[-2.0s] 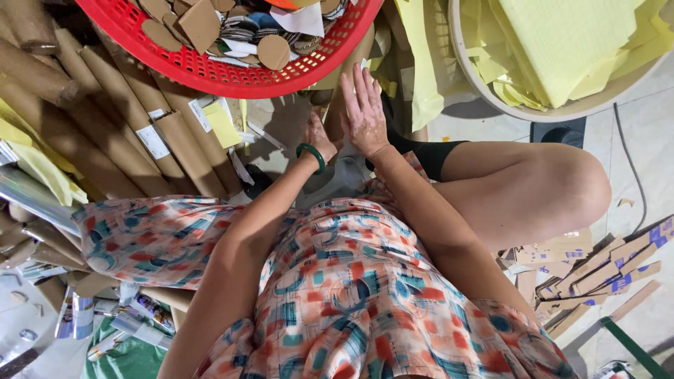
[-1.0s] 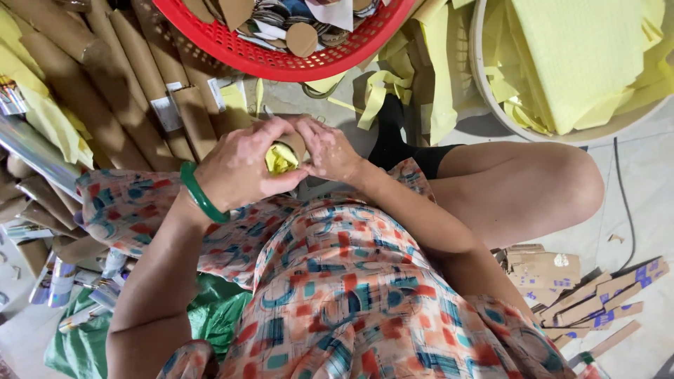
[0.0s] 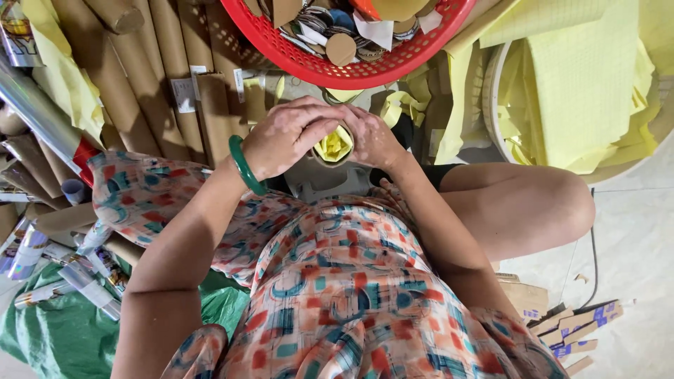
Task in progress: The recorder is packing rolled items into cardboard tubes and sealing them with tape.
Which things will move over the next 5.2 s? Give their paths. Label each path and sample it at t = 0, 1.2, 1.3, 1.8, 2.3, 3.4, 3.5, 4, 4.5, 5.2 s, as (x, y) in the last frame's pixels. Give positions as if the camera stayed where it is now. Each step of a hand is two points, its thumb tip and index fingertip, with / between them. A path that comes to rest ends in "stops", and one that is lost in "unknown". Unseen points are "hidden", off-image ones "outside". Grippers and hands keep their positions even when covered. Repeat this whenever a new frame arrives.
brown cardboard tube with white label: (333, 143) (313, 142) stops
orange tape dispenser: (388, 8) outside outside outside (425, 18) (413, 161) (414, 162) (411, 175) (421, 173) (415, 196)
plain brown cardboard disc: hidden hidden hidden hidden (313, 16) (309, 140) (308, 141) (304, 143) (306, 144) (293, 142)
left hand: (332, 125)/(343, 113) (300, 104)/(316, 96) (304, 91)/(319, 86) (350, 76)/(342, 42) (299, 19)/(306, 7) (297, 139)/(296, 118) (297, 139)/(296, 120) (295, 141)/(295, 109) (315, 172)/(292, 116) (310, 169)/(277, 105)
right hand: (333, 148)/(331, 108) (360, 3)/outside (357, 0)/outside (366, 7)/outside (429, 60)/outside (438, 212)/(444, 130) (441, 216)/(443, 132) (451, 234)/(438, 144) (457, 228)/(449, 142) (464, 252)/(439, 165)

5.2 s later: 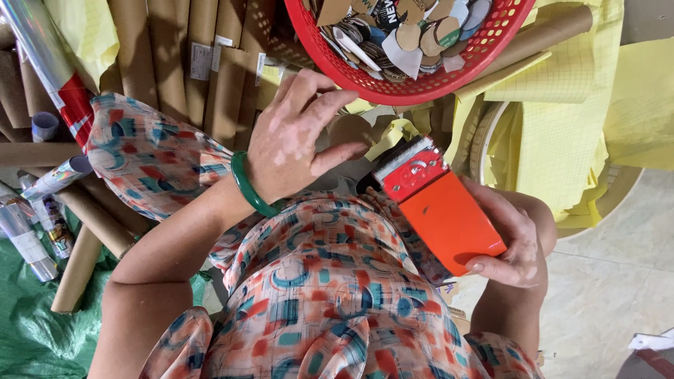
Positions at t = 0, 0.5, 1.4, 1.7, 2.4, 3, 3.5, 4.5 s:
brown cardboard tube with white label: (349, 137) (349, 137) (349, 137) (349, 137) (354, 142) (361, 99) (366, 104) (348, 97)
orange tape dispenser: (440, 208) (423, 227) (468, 231) (463, 203) (434, 182) (448, 175) (453, 176) (457, 176)
plain brown cardboard disc: (351, 135) (351, 135) (351, 135) (351, 135) (359, 138) (368, 95) (374, 102) (354, 94)
left hand: (350, 161)/(351, 93) (355, 167)/(363, 167) (289, 123)/(292, 117) (282, 92)/(282, 91) (381, 154)/(361, 112) (362, 128)/(373, 75) (355, 131)/(368, 80) (337, 125)/(343, 71)
right hand: (475, 265)/(465, 187) (460, 287)/(446, 200) (519, 278)/(501, 217) (498, 232)/(483, 190) (415, 226)/(425, 159) (450, 214)/(466, 149) (460, 214)/(479, 151) (467, 218)/(487, 155)

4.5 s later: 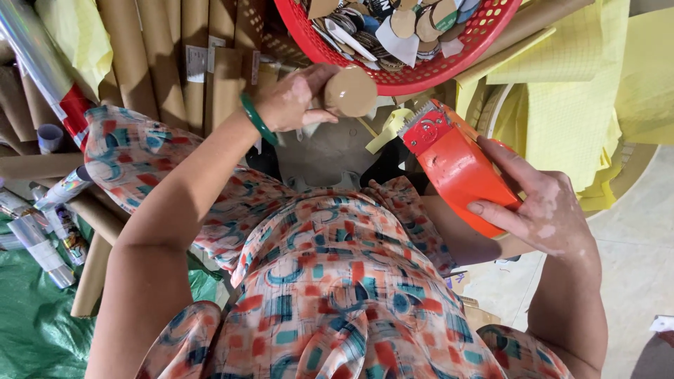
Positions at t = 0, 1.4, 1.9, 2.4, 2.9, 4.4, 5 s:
brown cardboard tube with white label: (345, 95) (356, 104) (356, 104) (355, 104) (355, 109) (370, 130) (334, 87)
orange tape dispenser: (458, 168) (449, 169) (438, 161) (420, 162) (440, 143) (429, 126) (455, 110)
plain brown cardboard disc: (351, 92) hidden (368, 100) (360, 105) (355, 103) (373, 128) hidden
left hand: (337, 123)/(338, 69) (362, 102)/(377, 101) (316, 70)/(321, 69) (381, 97)/(374, 82) (382, 96)/(372, 79) (354, 95)/(369, 95) (357, 110)/(290, 52)
right hand: (470, 210)/(488, 145) (485, 224)/(479, 139) (450, 184)/(456, 134) (417, 187)/(427, 124) (416, 187)/(431, 110) (441, 153)/(438, 91) (472, 140)/(470, 78)

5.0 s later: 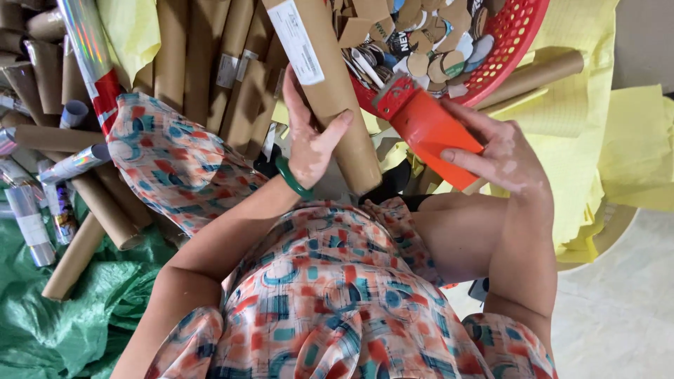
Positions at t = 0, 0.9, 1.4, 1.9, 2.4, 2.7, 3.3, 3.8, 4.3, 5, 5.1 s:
brown cardboard tube with white label: (327, 89) (353, 121) (363, 123) stops
orange tape dispenser: (432, 132) (442, 140) (445, 142) (444, 143) (451, 140) (456, 143) (453, 147) (454, 165) (450, 170) (437, 184) (433, 179)
cardboard disc with green WWW print: hidden hidden hidden hidden hidden (381, 59) (354, 123) (354, 129) (357, 124) stops
left hand: (346, 117)/(294, 60) (360, 150)/(350, 98) (325, 130)/(351, 73) (371, 47)/(378, 25) (371, 47)/(382, 35) (389, 47)/(386, 41) (345, 103)/(346, 102) (350, 110)/(343, 108) (357, 105)/(353, 101) (388, 108)/(398, 110) (379, 99)/(390, 103)
right hand: (444, 159)/(447, 106) (451, 168)/(466, 116) (452, 169)/(468, 120) (445, 173)/(462, 123) (446, 172)/(469, 118) (450, 176)/(473, 122) (461, 178)/(482, 125) (461, 199)/(483, 144) (463, 207)/(479, 152) (468, 246)/(469, 159) (464, 233)/(464, 154)

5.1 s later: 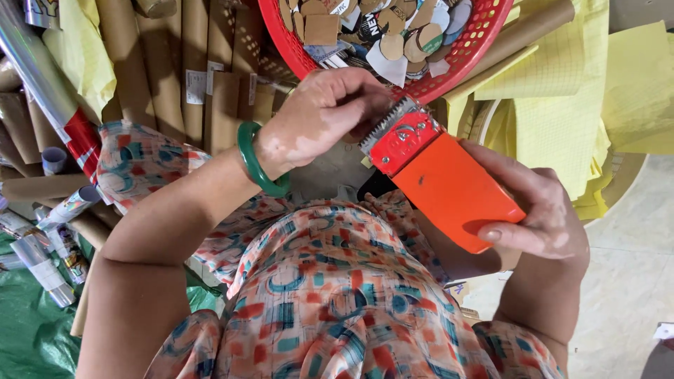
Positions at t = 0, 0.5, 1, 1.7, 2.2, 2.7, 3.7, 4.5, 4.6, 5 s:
brown cardboard tube with white label: (362, 136) (362, 136) (343, 120) (348, 116) (364, 123) (353, 115) (349, 124) (349, 124) (347, 124) (360, 129)
orange tape dispenser: (444, 179) (467, 191) (424, 165) (450, 149) (460, 120) (443, 152) (501, 188) (423, 166) (423, 162) (443, 154)
cardboard disc with green WWW print: (355, 125) (355, 124) (348, 118) (349, 112) (367, 119) (356, 112) (359, 122) (359, 122) (353, 121) (364, 128)
left hand: (375, 102)/(388, 104) (284, 83)/(287, 80) (348, 130)/(335, 92) (372, 127)/(344, 87) (385, 136)/(366, 93) (362, 145)/(362, 87) (286, 72)/(293, 75) (280, 74)/(285, 63) (372, 147)/(348, 90) (386, 121)/(379, 103)
right hand: (486, 233)/(474, 147) (494, 216)/(485, 158) (432, 184)/(429, 132) (415, 209)/(422, 133) (432, 166)/(416, 122) (441, 181)/(452, 125) (543, 216)/(518, 150) (434, 186)/(428, 134) (433, 187)/(427, 136) (412, 199)/(422, 138)

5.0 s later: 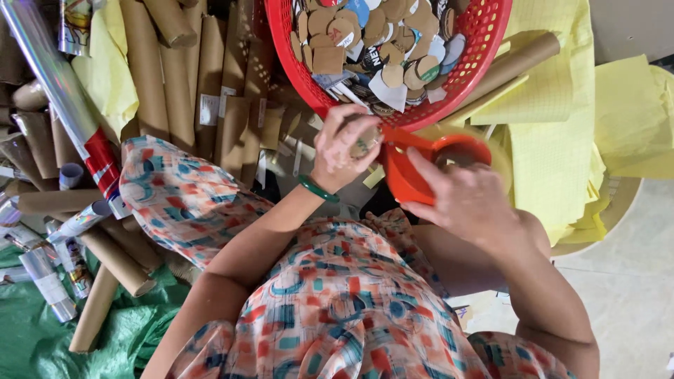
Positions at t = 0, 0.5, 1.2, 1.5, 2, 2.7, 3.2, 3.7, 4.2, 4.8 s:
brown cardboard tube with white label: (357, 143) (354, 149) (324, 160) outside hidden hidden hidden hidden hidden hidden
orange tape dispenser: (434, 166) (429, 171) (425, 148) (422, 154) (463, 149) (472, 158) (466, 142) (422, 141) (419, 140) (392, 134)
cardboard disc with green WWW print: (361, 142) (357, 147) (367, 212) hidden hidden hidden hidden hidden hidden hidden
left hand: (381, 136)/(374, 119) (372, 167)/(349, 117) (362, 233)/(349, 177) (338, 124)/(344, 86) (397, 170)/(406, 137) (388, 172)/(397, 151) (386, 162)/(393, 146) (354, 125)/(353, 100) (331, 120)/(331, 101) (316, 136)/(316, 118)
right hand: (407, 209)/(415, 152) (420, 200)/(429, 149) (442, 175)/(443, 118) (438, 178)/(443, 124) (469, 189)/(491, 130) (477, 192)/(505, 140) (469, 180)/(500, 127) (435, 173)/(456, 117) (431, 174)/(448, 120) (409, 168)/(420, 113)

